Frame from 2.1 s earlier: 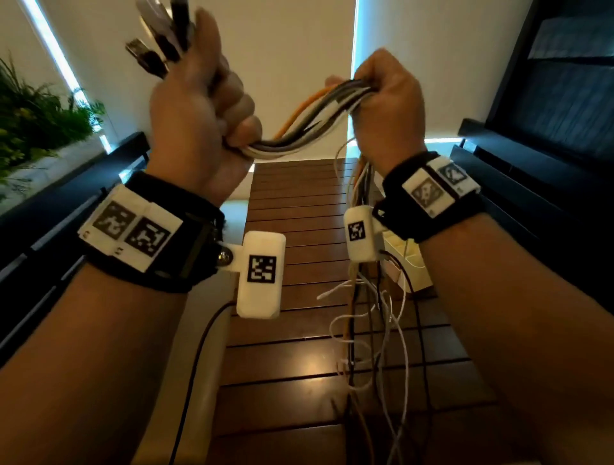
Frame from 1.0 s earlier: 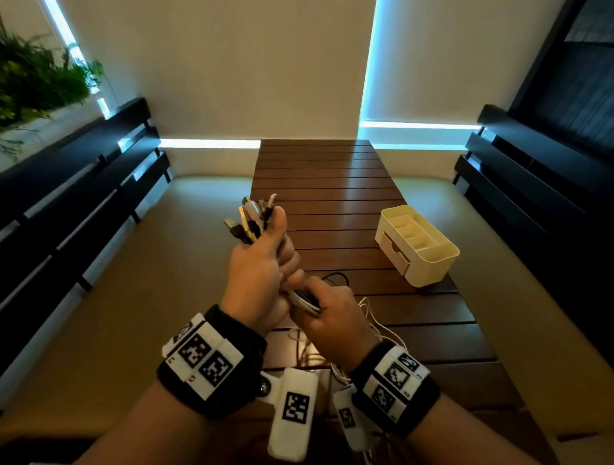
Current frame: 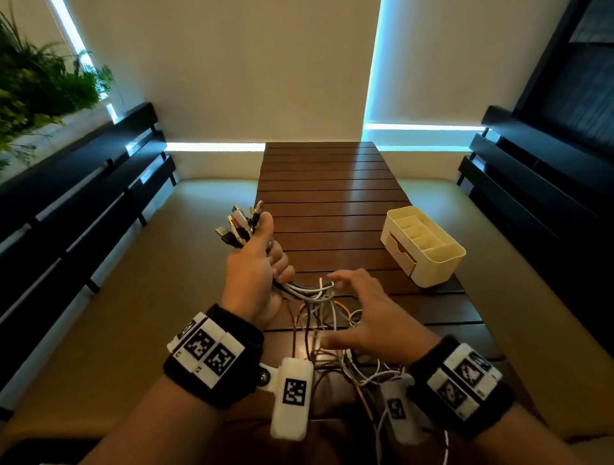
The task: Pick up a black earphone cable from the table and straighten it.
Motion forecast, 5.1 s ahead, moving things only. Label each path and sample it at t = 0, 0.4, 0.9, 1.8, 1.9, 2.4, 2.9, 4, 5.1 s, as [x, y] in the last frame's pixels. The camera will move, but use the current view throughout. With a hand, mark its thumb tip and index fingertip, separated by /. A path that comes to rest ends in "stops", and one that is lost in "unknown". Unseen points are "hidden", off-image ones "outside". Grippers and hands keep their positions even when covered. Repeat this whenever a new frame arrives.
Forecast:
bundle of black, white and orange cables: [307, 292] [320, 285] [327, 285] [345, 336] [342, 337] [340, 330] [336, 330] [328, 315] [303, 311]
left hand: [267, 213]/[267, 245] [303, 205]/[301, 238] [309, 217]/[312, 252] [348, 276]/[338, 287] [347, 279]/[339, 286] [339, 276]/[328, 284] [342, 275]/[330, 285] [332, 270]/[326, 272] [323, 242]/[305, 263]
right hand: [319, 346]/[323, 274] [311, 301]/[323, 286] [329, 255]/[333, 254] [342, 230]/[316, 212] [337, 231]/[315, 216] [325, 240]/[301, 221] [318, 242]/[295, 238] [325, 244]/[321, 239] [301, 336]/[283, 293]

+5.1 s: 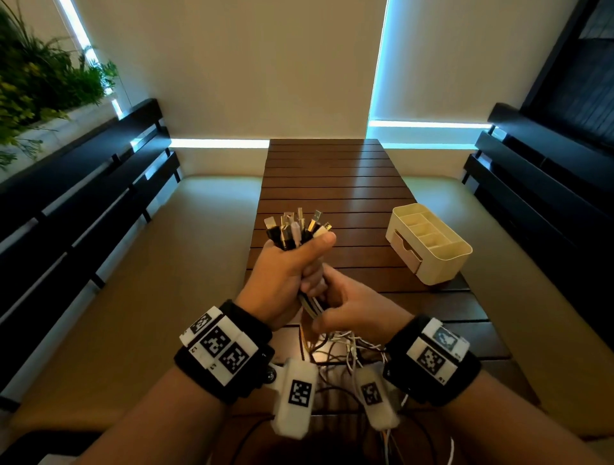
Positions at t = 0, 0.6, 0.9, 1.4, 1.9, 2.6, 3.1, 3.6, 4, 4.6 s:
bundle of black, white and orange cables: [312, 305] [322, 273] [323, 277] [333, 289] [330, 268] [323, 249] [297, 162] [287, 207] [303, 256] [292, 222]
left hand: [332, 236]/[314, 256] [289, 215]/[282, 234] [293, 232]/[289, 242] [336, 255]/[331, 270] [337, 290]/[336, 278] [322, 259]/[314, 268] [305, 195]/[303, 202] [300, 218]/[297, 225] [303, 230]/[296, 239] [286, 231]/[279, 236]
right hand: [309, 330]/[290, 288] [336, 272]/[343, 273] [332, 284]/[332, 266] [330, 265]/[326, 253] [323, 275]/[323, 246] [345, 249]/[303, 293] [282, 141]/[270, 115] [302, 197]/[295, 230] [324, 265]/[349, 276] [307, 250]/[307, 252]

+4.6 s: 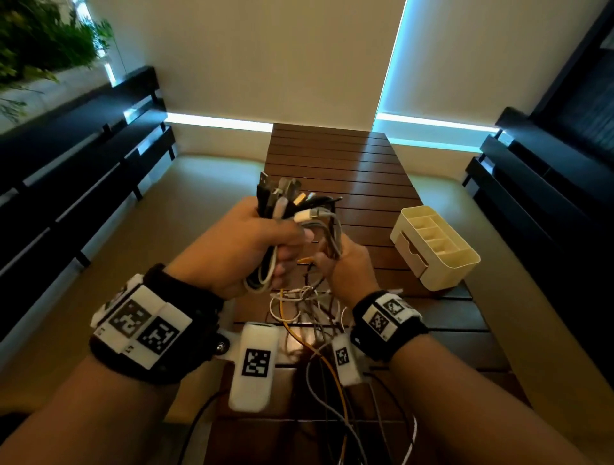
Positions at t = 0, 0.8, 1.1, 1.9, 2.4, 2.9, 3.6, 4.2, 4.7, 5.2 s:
bundle of black, white and orange cables: [312, 222] [303, 145] [294, 152] [303, 275] [329, 297] [329, 302] [338, 300] [331, 307] [337, 311] [338, 309]
left hand: [313, 238]/[305, 243] [285, 210]/[281, 198] [269, 215]/[269, 211] [290, 273]/[279, 278] [344, 321]/[346, 326] [356, 332]/[353, 328] [350, 327]/[350, 327] [350, 328]/[346, 335] [354, 349]/[352, 349] [349, 294]/[344, 308]
right hand: [319, 251]/[320, 254] [422, 50]/[398, 56] [376, 109]/[379, 111] [324, 262]/[307, 208] [331, 293]/[334, 275] [322, 311]/[311, 268] [348, 324]/[340, 259] [346, 275]/[339, 271] [340, 300]/[335, 294] [334, 292]/[339, 292]

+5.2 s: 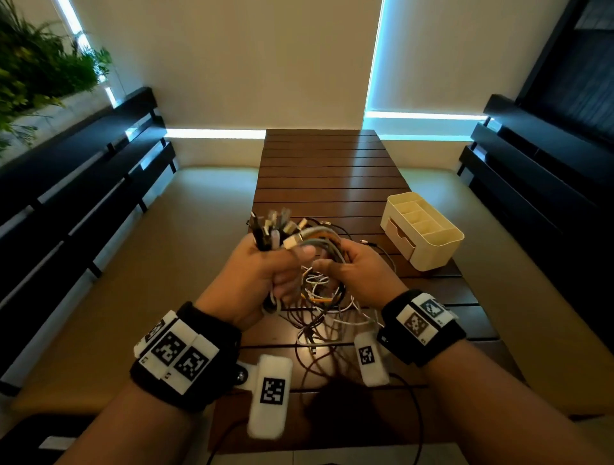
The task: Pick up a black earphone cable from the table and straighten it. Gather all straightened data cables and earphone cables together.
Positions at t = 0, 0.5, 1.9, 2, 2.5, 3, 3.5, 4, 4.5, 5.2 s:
bundle of black, white and orange cables: [312, 273] [318, 270] [305, 280] [303, 278] [304, 267] [289, 273] [276, 265] [300, 276] [304, 283] [300, 286]
left hand: [315, 254]/[308, 263] [323, 247]/[330, 238] [305, 228]/[293, 239] [300, 226]/[291, 239] [307, 224]/[309, 243] [291, 235]/[287, 249] [285, 226]/[274, 235] [314, 248]/[322, 240] [320, 264]/[329, 255] [312, 274]/[317, 265]
right hand: [313, 264]/[318, 264] [344, 240]/[327, 253] [332, 285]/[335, 279] [326, 303]/[329, 271] [332, 239]/[319, 250] [323, 238]/[343, 205] [341, 220]/[359, 182] [316, 238]/[315, 201] [312, 242]/[314, 204] [324, 263]/[323, 212]

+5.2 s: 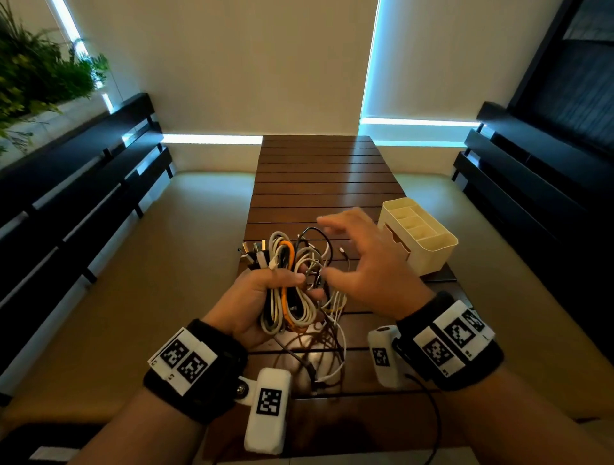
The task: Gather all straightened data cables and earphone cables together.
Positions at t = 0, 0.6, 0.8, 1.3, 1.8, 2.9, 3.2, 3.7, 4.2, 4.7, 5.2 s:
bundle of black, white and orange cables: [296, 292] [284, 247] [282, 252] [287, 265] [253, 259] [266, 261] [256, 257] [272, 266] [264, 261] [255, 262] [252, 267]
left hand: [307, 280]/[312, 272] [297, 264]/[308, 258] [288, 269]/[301, 262] [298, 279]/[306, 273] [246, 251]/[257, 241] [267, 248]/[263, 254] [253, 243]/[246, 244] [274, 257]/[286, 249] [261, 258]/[276, 250] [255, 253]/[268, 247] [249, 258]/[261, 251]
right hand: [319, 269]/[318, 219] [345, 218]/[352, 219] [342, 256]/[360, 243] [309, 252]/[300, 240] [350, 275]/[366, 280] [347, 241]/[329, 226] [335, 272]/[338, 231] [317, 255]/[304, 257] [372, 282]/[372, 292] [340, 284]/[342, 262] [328, 284]/[324, 285]

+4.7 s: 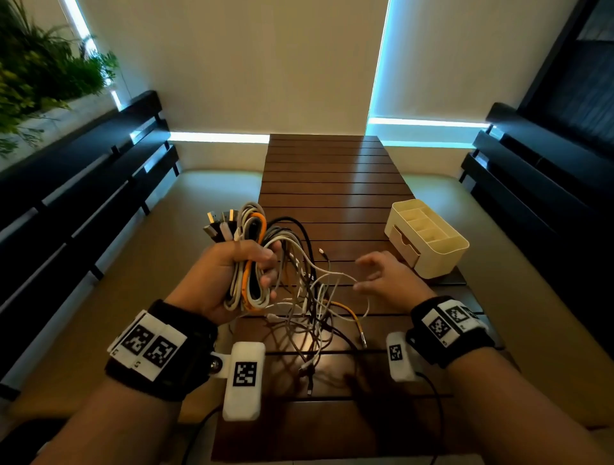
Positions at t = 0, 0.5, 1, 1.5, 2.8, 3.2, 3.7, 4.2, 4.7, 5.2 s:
bundle of black, white and orange cables: [271, 264] [265, 268] [268, 268] [276, 269] [273, 254] [267, 258] [280, 269] [283, 272] [268, 264] [244, 254]
left hand: [271, 255]/[283, 248] [266, 260]/[277, 253] [269, 261]/[280, 250] [280, 264]/[292, 256] [285, 259]/[302, 242] [273, 257]/[290, 242] [285, 267]/[289, 258] [291, 280]/[291, 262] [263, 263]/[277, 257] [236, 250]/[240, 230]
right hand: [352, 286]/[353, 263] [339, 286]/[335, 287] [352, 282]/[350, 283] [353, 257]/[356, 240] [340, 249]/[326, 251] [362, 268]/[333, 224] [330, 251]/[322, 238] [311, 263]/[302, 241] [344, 242]/[353, 251] [338, 251]/[346, 267]

